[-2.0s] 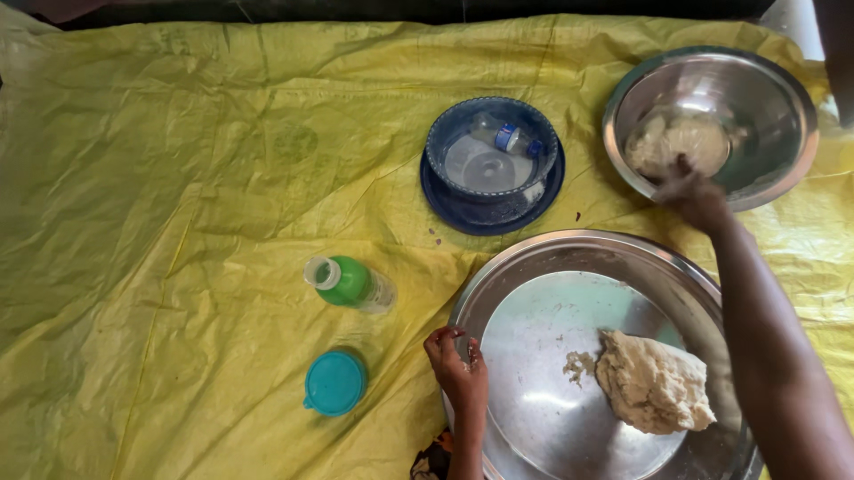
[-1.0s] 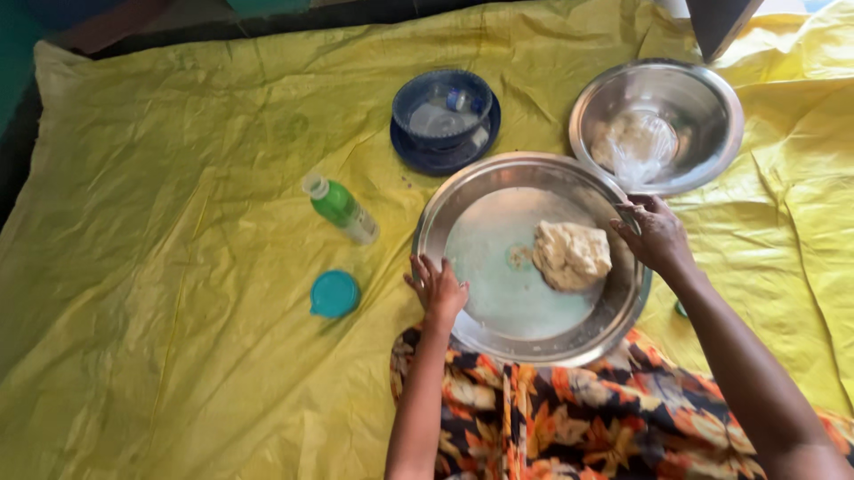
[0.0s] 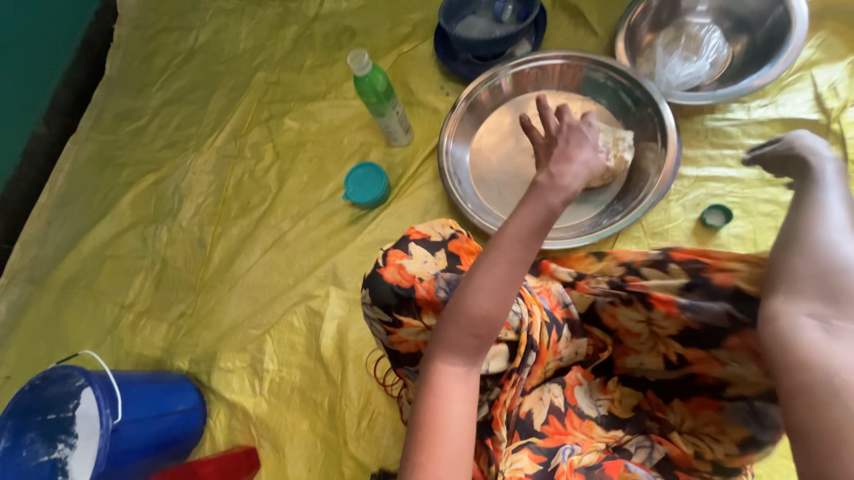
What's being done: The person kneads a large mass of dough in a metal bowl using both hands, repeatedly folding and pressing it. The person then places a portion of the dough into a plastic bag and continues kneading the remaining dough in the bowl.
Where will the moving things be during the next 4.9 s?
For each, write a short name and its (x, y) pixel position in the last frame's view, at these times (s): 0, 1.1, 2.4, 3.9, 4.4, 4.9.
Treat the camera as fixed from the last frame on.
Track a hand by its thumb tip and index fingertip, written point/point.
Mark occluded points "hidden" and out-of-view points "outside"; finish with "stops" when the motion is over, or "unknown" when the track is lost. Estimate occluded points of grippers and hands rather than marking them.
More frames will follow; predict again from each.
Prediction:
large lump of dough: (603, 153) (581, 157) (604, 157) (517, 167) (633, 157) (586, 152)
wide steel basin: (558, 151) (558, 151) (547, 130) (568, 100) (566, 133) (564, 132)
left hand: (606, 150)/(584, 120) (619, 129)/(610, 119) (440, 143)/(431, 136) (476, 149)/(454, 124) (473, 162)/(456, 130) (468, 161)/(449, 129)
right hand: (743, 165)/(747, 152) (723, 134)/(732, 113) (595, 144)/(592, 92) (493, 167)/(504, 137) (614, 164)/(616, 130) (589, 178)/(585, 108)

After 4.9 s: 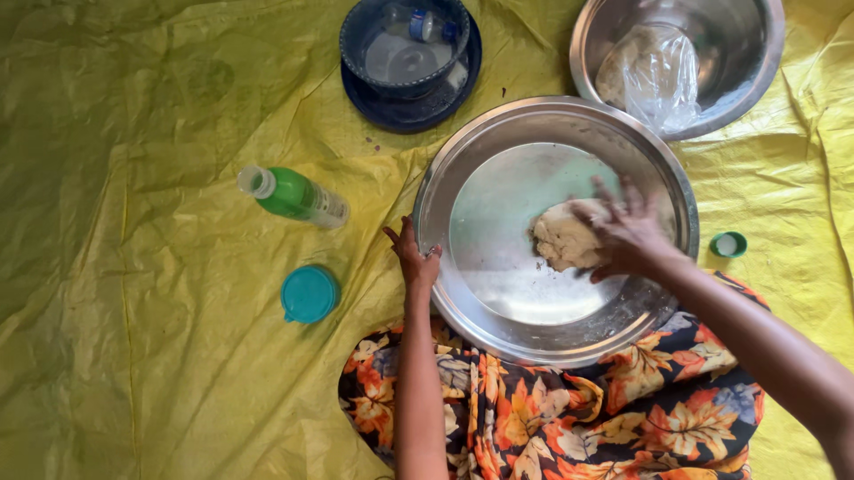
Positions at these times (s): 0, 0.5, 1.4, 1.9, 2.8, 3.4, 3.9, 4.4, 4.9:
large lump of dough: (576, 235) (549, 211) (561, 259) (549, 253) (532, 297) (540, 304) (567, 200) (629, 307) (577, 204)
wide steel basin: (555, 232) (566, 221) (558, 249) (558, 249) (562, 273) stops
left hand: (440, 246)/(409, 215) (448, 256)/(417, 219) (557, 289)/(535, 225) (521, 240)/(521, 225) (458, 264)/(442, 241) (439, 264)/(417, 233) (442, 259)/(420, 230) (449, 257)/(427, 231) (444, 264)/(418, 238)
right hand: (591, 276)/(573, 198) (540, 208)/(527, 194) (559, 288)/(558, 225) (547, 241)/(540, 216) (563, 325)/(525, 254) (520, 317)/(488, 305) (548, 191)/(556, 171) (625, 297)/(647, 275) (564, 296)/(575, 236)

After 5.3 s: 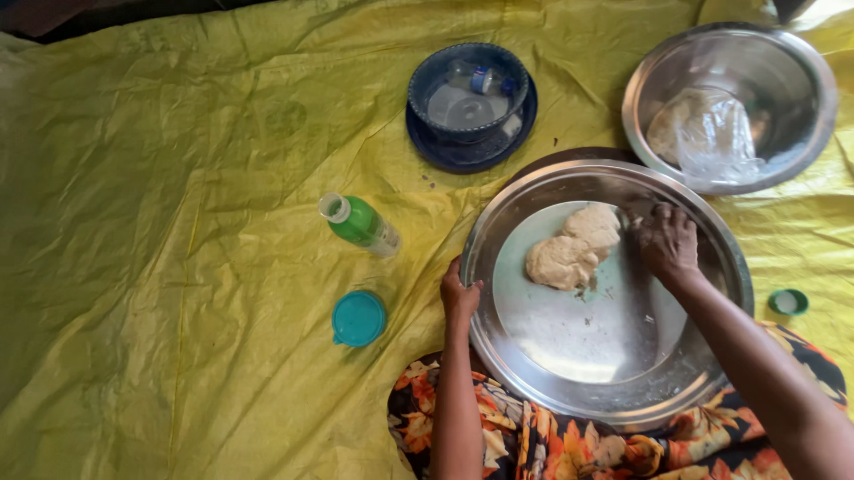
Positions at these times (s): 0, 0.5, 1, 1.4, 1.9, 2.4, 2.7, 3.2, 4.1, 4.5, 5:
large lump of dough: (572, 248) (572, 248) (572, 248) (572, 248) (560, 244) (560, 245) (557, 300) (553, 293) (611, 362) (676, 272) (679, 306)
left hand: (480, 282)/(458, 256) (477, 275)/(460, 249) (482, 271)/(460, 246) (482, 272)/(460, 247) (483, 285)/(463, 251) (486, 287)/(466, 256) (482, 283)/(468, 252) (485, 283)/(466, 250) (477, 265)/(467, 252) (471, 270)/(461, 256) (486, 274)/(462, 260)
right hand: (645, 232)/(633, 206) (665, 292)/(676, 277) (659, 305)/(661, 306) (603, 307)/(609, 301) (557, 248)/(588, 188) (554, 214)/(559, 208) (562, 344)/(550, 310) (549, 327)/(507, 277) (566, 368)/(570, 340) (658, 299)/(689, 243) (689, 333)/(677, 258)

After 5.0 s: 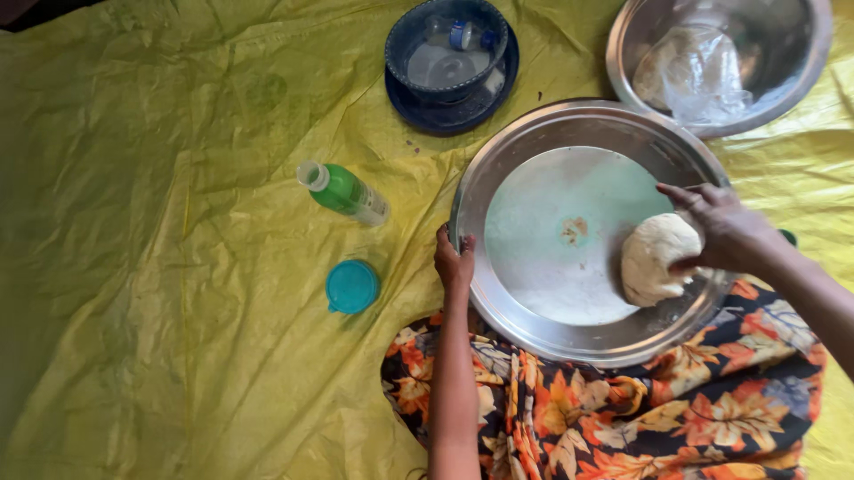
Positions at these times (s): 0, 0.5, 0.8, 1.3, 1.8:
large lump of dough: (659, 257) (594, 260) (593, 225) (625, 297) (558, 294)
right hand: (673, 285)/(662, 211) (586, 281)/(545, 275) (586, 236)/(583, 193) (648, 332)/(623, 268) (555, 296)/(521, 278)

